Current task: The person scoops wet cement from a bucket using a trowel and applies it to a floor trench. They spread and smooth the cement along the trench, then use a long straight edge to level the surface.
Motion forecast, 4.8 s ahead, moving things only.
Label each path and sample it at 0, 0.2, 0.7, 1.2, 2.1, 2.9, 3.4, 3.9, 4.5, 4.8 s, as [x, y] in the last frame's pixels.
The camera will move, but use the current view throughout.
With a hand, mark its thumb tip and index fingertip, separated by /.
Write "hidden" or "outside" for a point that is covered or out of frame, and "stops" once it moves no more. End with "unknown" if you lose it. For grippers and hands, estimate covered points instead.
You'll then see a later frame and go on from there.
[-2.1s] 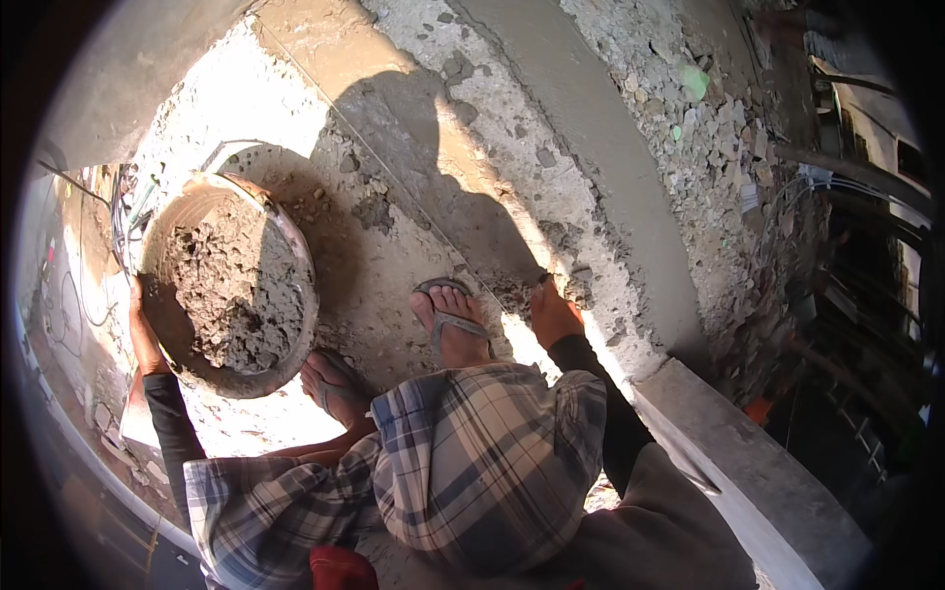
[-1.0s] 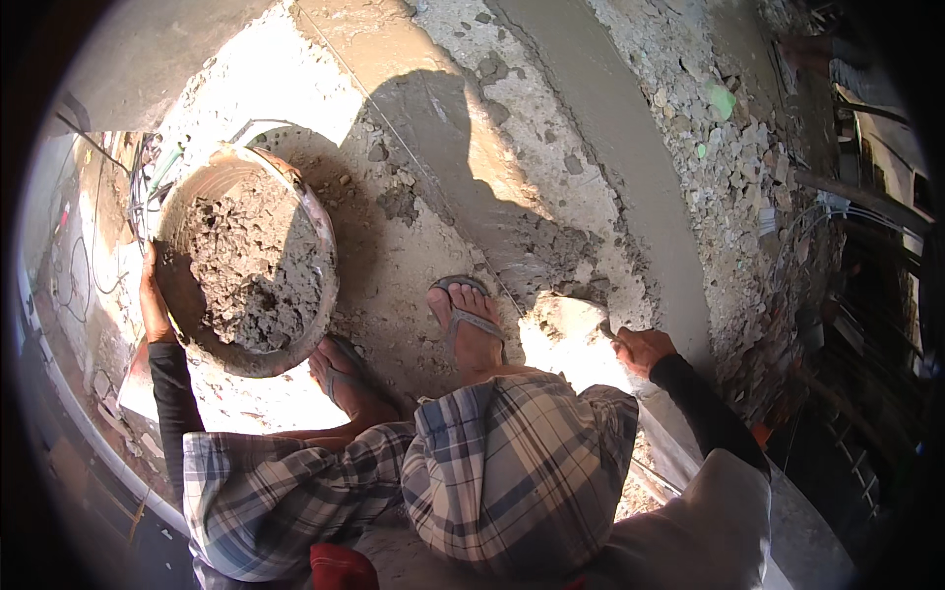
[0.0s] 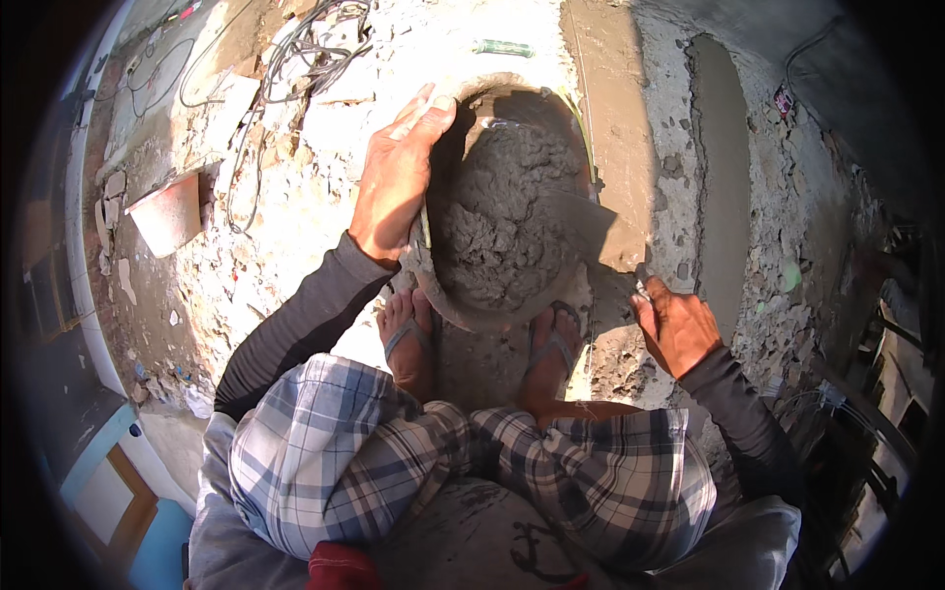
large mortar bucket with yellow handle: [505, 206] [518, 205] [483, 196] hidden hidden [326, 140] [338, 148] [338, 156] [352, 155] [333, 152]
wooden-handled steel trowel: [583, 229] [523, 246] [549, 255] [701, 303] [605, 383] [604, 417] [594, 232] [606, 367] [596, 340] [626, 393]
left hand: [451, 105]/[457, 97] [466, 117]/[472, 106] [424, 88]/[416, 86] unknown
right hand: [639, 304]/[651, 294] [531, 308]/[541, 306] [565, 318]/[567, 323] [695, 345]/[703, 345] [617, 418]/[623, 418] [585, 447]/[582, 453] [595, 253]/[574, 264] [585, 399]/[576, 402] [612, 384]/[614, 382] [641, 425]/[645, 425]

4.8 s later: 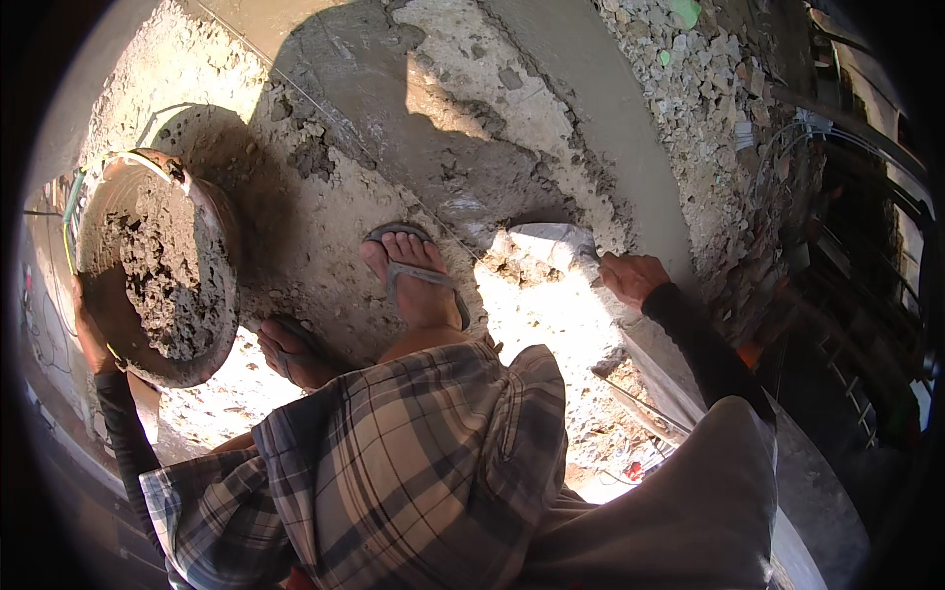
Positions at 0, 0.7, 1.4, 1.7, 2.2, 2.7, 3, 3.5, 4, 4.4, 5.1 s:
large mortar bucket with yellow handle: [158, 268] [148, 271] [155, 272] [155, 272] [187, 252] [169, 282] [173, 273] [166, 269] [182, 234] [185, 251] [191, 257]
wooden-handled steel trowel: [558, 245] [558, 248] [523, 255] [605, 285] [156, 158] [286, 111] [320, 230] [272, 280] [238, 290] [266, 139] [482, 87]
left hand: [78, 294]/[82, 275] [75, 288]/[79, 270] [72, 297]/[75, 278] [72, 296]/[80, 275] [95, 266]/[107, 226] [92, 279]/[100, 239] [102, 267]/[109, 230] [96, 275]/[106, 239] [99, 246]/[113, 211] [85, 276]/[98, 254] [90, 294]/[97, 272]
right hand: [598, 272]/[606, 267] [618, 274]/[621, 264] [561, 278]/[564, 268] [649, 290]/[656, 283] [218, 165]/[205, 144] [384, 142]/[390, 109] [378, 267]/[389, 229] [293, 318]/[307, 284] [277, 330]/[301, 304] [331, 205]/[355, 196] [517, 108]/[522, 90]

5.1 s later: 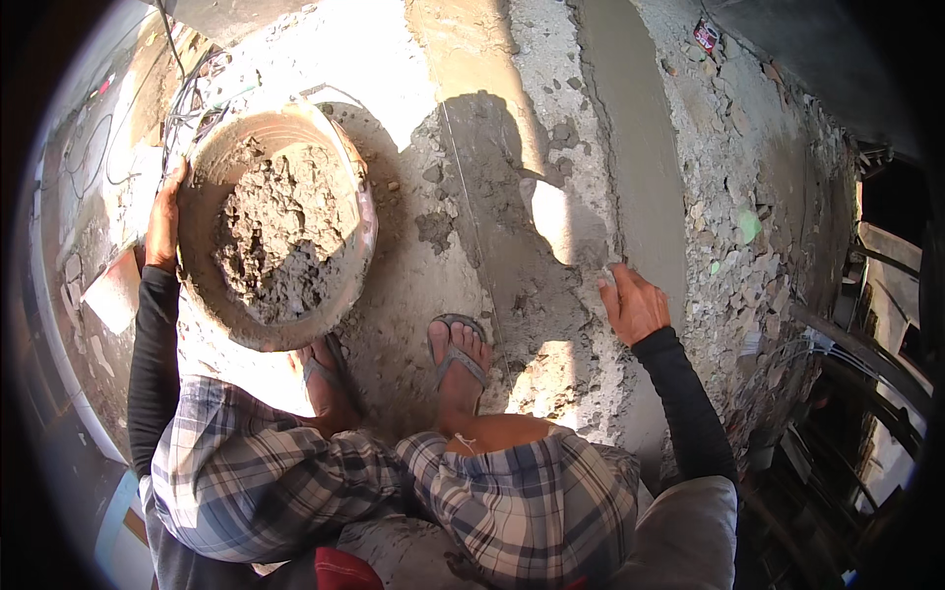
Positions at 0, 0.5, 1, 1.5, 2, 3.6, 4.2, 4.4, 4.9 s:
large mortar bucket with yellow handle: [276, 226] [278, 225] [273, 221] [310, 228] [305, 252] [282, 215] [261, 219] stops
wooden-handled steel trowel: [588, 254] [515, 143] [527, 267] [480, 169] [396, 246] [533, 226] [618, 267] [539, 280] [519, 241]
left hand: [171, 174]/[186, 161] [172, 173]/[182, 160] [171, 169]/[185, 157] [205, 167]/[231, 156] [235, 174]/[264, 148] [185, 154]/[200, 135] [174, 154]/[198, 145] [171, 156]/[185, 147] [169, 158]/[182, 143]
right hand: [604, 282]/[613, 269] [541, 139]/[555, 143] [565, 292]/[577, 287] [574, 249]/[582, 229] [492, 299]/[490, 268] [572, 318]/[571, 306] [603, 332]/[605, 330] [550, 312]/[535, 330] [563, 259]/[574, 258]

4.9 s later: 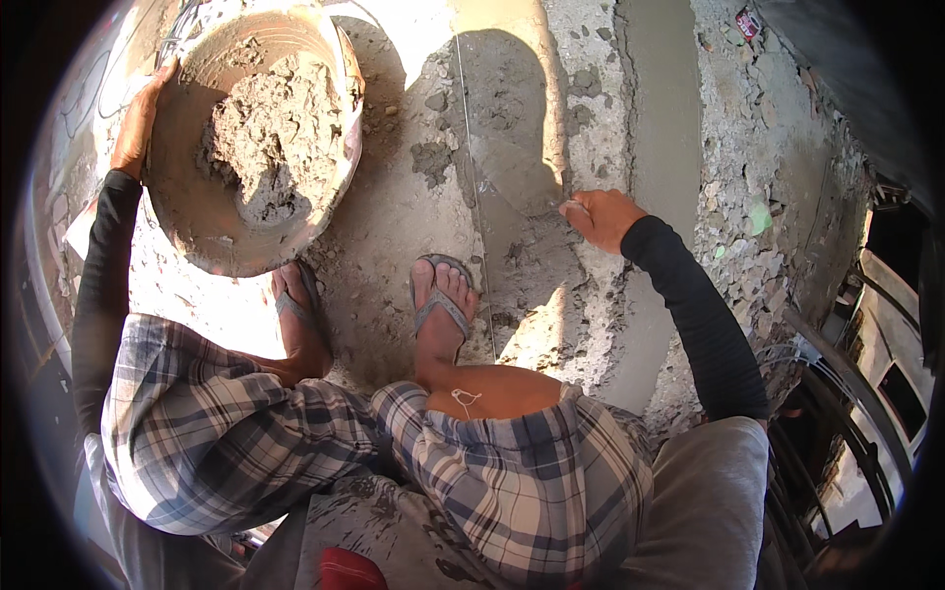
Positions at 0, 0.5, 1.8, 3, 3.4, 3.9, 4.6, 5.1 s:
large mortar bucket with yellow handle: [254, 140] hidden hidden [243, 130] [282, 141] [252, 140] [283, 147] [314, 139]
wooden-handled steel trowel: [524, 184] [549, 285] [568, 143] [564, 373] [527, 291] [583, 337] [364, 160] [345, 221]
right hand: [569, 210]/[581, 212] [591, 310]/[604, 299] [593, 180]/[606, 167] [595, 393]/[604, 388] [547, 347]/[555, 348] [600, 390]/[608, 387] [469, 225]/[470, 194] [345, 266]/[372, 257]

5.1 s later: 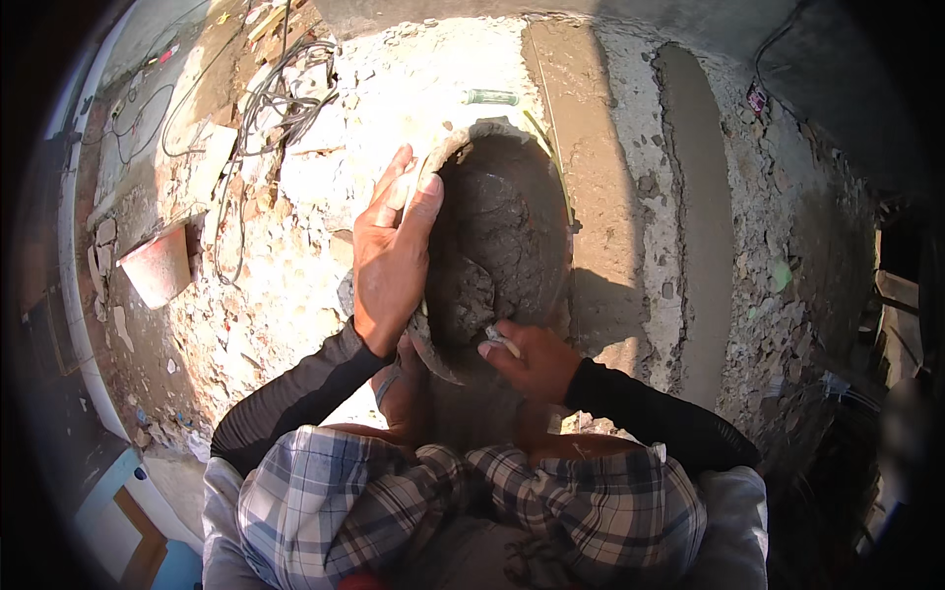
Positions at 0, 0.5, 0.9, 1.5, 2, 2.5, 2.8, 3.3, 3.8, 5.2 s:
large mortar bucket with yellow handle: [492, 243] [418, 217] stops
wooden-handled steel trowel: [475, 310] [485, 294] [649, 136] [595, 143] [581, 142] [600, 214] [592, 74] [626, 213] [607, 313] [617, 204]
left hand: [428, 182]/[426, 163] [336, 111]/[344, 117] [161, 223]/[190, 155] [480, 489]/[426, 350] [503, 472]/[459, 335] [442, 473]/[482, 366] [430, 438]/[487, 392] [582, 457]/[474, 329] [568, 511]/[490, 381] [213, 271]/[220, 176]
right hand: [483, 349]/[495, 341] [535, 352]/[530, 358] [644, 209]/[654, 210] [632, 183]/[642, 182] [604, 144]/[613, 163] [644, 241]/[652, 234] [635, 104]/[642, 107] [636, 231]/[638, 229] [650, 321]/[657, 308] [640, 247]/[643, 237]

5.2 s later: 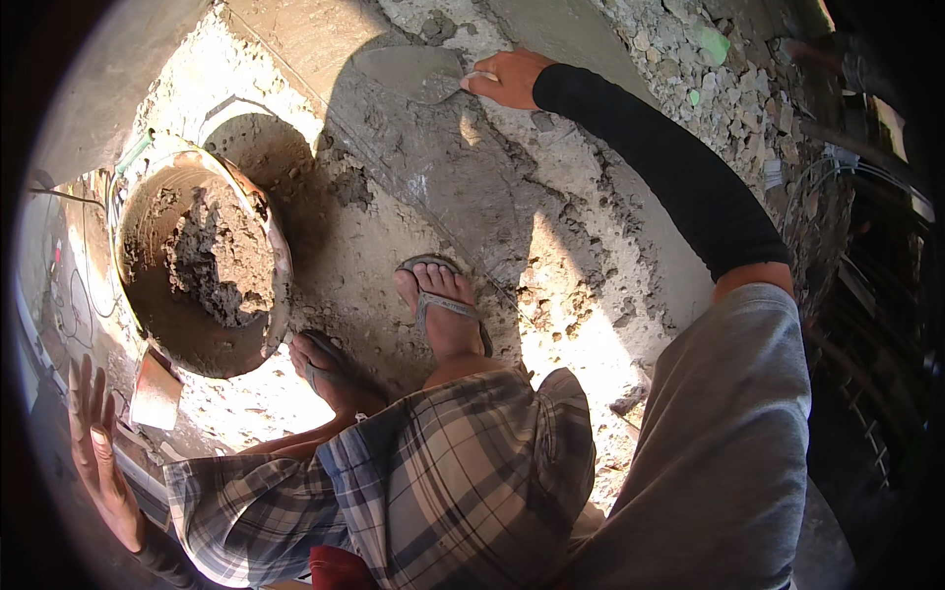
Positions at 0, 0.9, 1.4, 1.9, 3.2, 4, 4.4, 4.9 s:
large mortar bucket with yellow handle: [202, 260] [210, 265] [207, 279] [230, 276] [200, 273] stops
wooden-handled steel trowel: [418, 74] [247, 170] [276, 270] [375, 250] [335, 18] [275, 26] [297, 35] outside
left hand: [91, 434]/[80, 374] [136, 256]/[156, 231] [136, 267]/[151, 231] [190, 261]/[189, 215] [139, 545]/[82, 456] [244, 465]/[198, 364] [250, 484]/[204, 393] [255, 472]/[219, 378]
right hand: [470, 99]/[481, 83] [354, 177]/[365, 151] [339, 265]/[333, 238] [401, 255]/[415, 231] [368, 86]/[386, 84] [277, 14]/[296, 31] [322, 18]/[361, 26] outside

